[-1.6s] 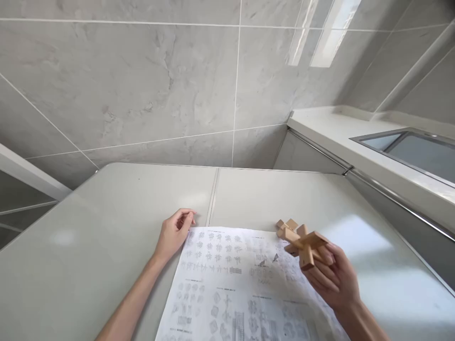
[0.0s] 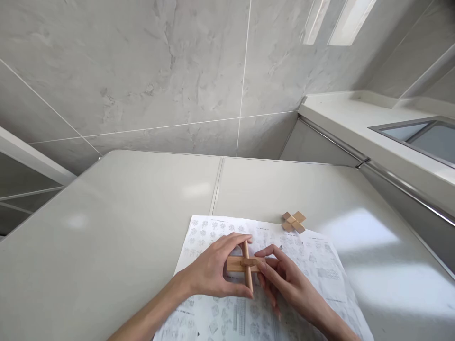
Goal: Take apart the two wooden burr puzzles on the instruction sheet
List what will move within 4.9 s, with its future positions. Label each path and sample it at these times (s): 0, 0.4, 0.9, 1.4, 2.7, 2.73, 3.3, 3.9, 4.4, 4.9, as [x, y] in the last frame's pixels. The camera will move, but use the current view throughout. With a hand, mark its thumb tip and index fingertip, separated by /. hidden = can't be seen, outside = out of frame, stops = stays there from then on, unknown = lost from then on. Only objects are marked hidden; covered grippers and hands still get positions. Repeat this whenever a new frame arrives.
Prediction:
flat wooden puzzle piece with oval slot: [238, 264] [239, 260] [239, 269] [238, 270] [230, 256] [230, 257] [238, 274] [238, 275] [242, 267] [241, 269]
flat wooden puzzle piece with C notch: [247, 267] [244, 263] [242, 268] [242, 263] [229, 255] [229, 255] [236, 272] [235, 264] [236, 254] [238, 253]
flat wooden puzzle piece with C notch: [247, 262] [245, 255] [243, 264] [244, 274] [242, 285] [241, 285] [238, 282] stops
left hand: [259, 307]/[257, 239] [252, 301]/[247, 230] [248, 308]/[243, 229] [251, 307]/[247, 237] [241, 287]/[226, 243] [240, 288]/[226, 244] [242, 312]/[238, 253] [246, 288]/[243, 250] [244, 279]/[242, 244] [242, 283]/[245, 239]
right hand: [259, 258]/[256, 264] [260, 267]/[254, 264] [260, 275]/[254, 270] [261, 277]/[255, 275] [253, 296]/[236, 261] [252, 295]/[236, 262] [257, 281]/[252, 284] [256, 282]/[249, 283] [260, 270]/[252, 279] [252, 279]/[243, 288]

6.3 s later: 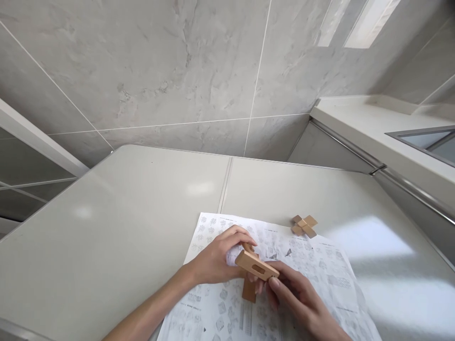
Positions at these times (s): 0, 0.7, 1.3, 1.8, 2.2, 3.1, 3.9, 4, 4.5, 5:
flat wooden puzzle piece with oval slot: [257, 266] [270, 276] [279, 278] [270, 280] [267, 278] [231, 237] [219, 218] stops
flat wooden puzzle piece with C notch: [248, 249] [250, 265] [239, 246] [236, 265] [244, 273] hidden [199, 226] stops
flat wooden puzzle piece with C notch: [250, 282] [250, 282] [250, 282] [250, 282] [255, 278] [223, 242] [209, 222] stops
notched wooden block with circle mark: [304, 225] [304, 225] [304, 225] [304, 225] [304, 225] [304, 225] [304, 225] [304, 225] [304, 225] [272, 244]
left hand: [259, 278]/[259, 248] [257, 266]/[254, 268] [240, 247]/[221, 261] [237, 263]/[220, 289] [269, 320]/[265, 248] [242, 255]/[235, 220] [266, 244]/[267, 242] [266, 241]/[263, 248] [264, 240]/[260, 251] [279, 257]/[268, 229]
right hand: [270, 278]/[258, 285] [271, 277]/[264, 293] [274, 265]/[278, 275] [266, 272]/[264, 264] [265, 268]/[259, 253] [276, 254]/[273, 252] [297, 240]/[288, 240] [308, 235]/[297, 234] [307, 228]/[298, 222] [288, 262]/[279, 272]

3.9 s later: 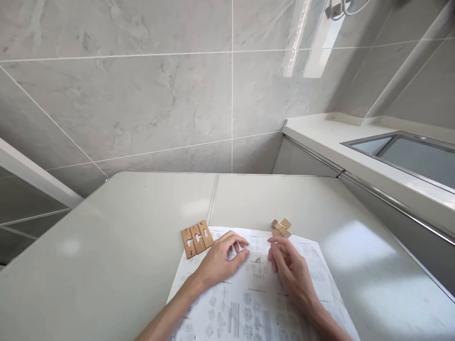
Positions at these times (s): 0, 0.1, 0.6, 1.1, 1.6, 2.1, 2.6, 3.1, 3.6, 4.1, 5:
notched wooden block with circle mark: [282, 228] [282, 228] [282, 228] [252, 250] [250, 252] [249, 266] [252, 265] [250, 260] [253, 262] [253, 262] [255, 248]
notched light wooden block: hidden hidden hidden [252, 250] [248, 254] [254, 266] [252, 267] [250, 261] [251, 262] [250, 261] [253, 250]
notched light wooden block: hidden hidden hidden [252, 250] [249, 259] [251, 272] [252, 271] [251, 265] [252, 265] [252, 266] [246, 262]
left hand: [248, 251]/[249, 249] [247, 248]/[246, 255] [246, 248]/[244, 258] [253, 259]/[250, 238] [261, 279]/[250, 238] [264, 306]/[256, 245] [266, 297]/[253, 249] [267, 282]/[251, 248] [268, 284]/[252, 247] [267, 285]/[253, 246] [256, 265]/[252, 247]
right hand: [272, 244]/[268, 246] [280, 239]/[276, 239] [280, 232]/[277, 229] [264, 263]/[258, 274] [261, 262]/[256, 255] [257, 268]/[255, 292] [252, 270]/[252, 276] [259, 265]/[252, 262] [262, 265]/[254, 262] [261, 265]/[254, 265] [263, 256]/[259, 251]

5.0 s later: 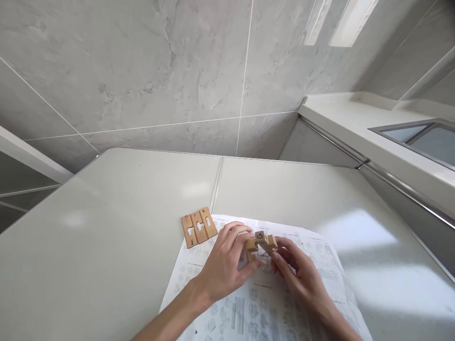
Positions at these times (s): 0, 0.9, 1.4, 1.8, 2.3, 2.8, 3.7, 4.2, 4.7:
notched wooden block with circle mark: [262, 241] [268, 258] [263, 270] [266, 250] [264, 253] [258, 252] [195, 260] [178, 257] [188, 251]
notched light wooden block: [260, 243] [264, 253] [262, 249] [239, 235] [242, 254] [246, 258] [180, 271] [162, 273] [172, 263]
notched light wooden block: [252, 256] hidden hidden [250, 253] [250, 253] [252, 255] [188, 268] [169, 266] [179, 258]
left hand: [264, 260]/[260, 241] [259, 257]/[263, 259] [258, 254]/[258, 259] [239, 240]/[233, 251] [240, 270]/[233, 273] [262, 276]/[259, 235] [202, 271]/[190, 241] [182, 269]/[170, 243] [193, 260]/[178, 232]
right hand: [273, 251]/[267, 244] [271, 265]/[273, 282] [263, 281]/[257, 282] [267, 259]/[274, 272] [261, 260]/[273, 272] [262, 259]/[259, 260] [262, 259]/[259, 260] [260, 264]/[258, 265] [259, 263]/[256, 263]

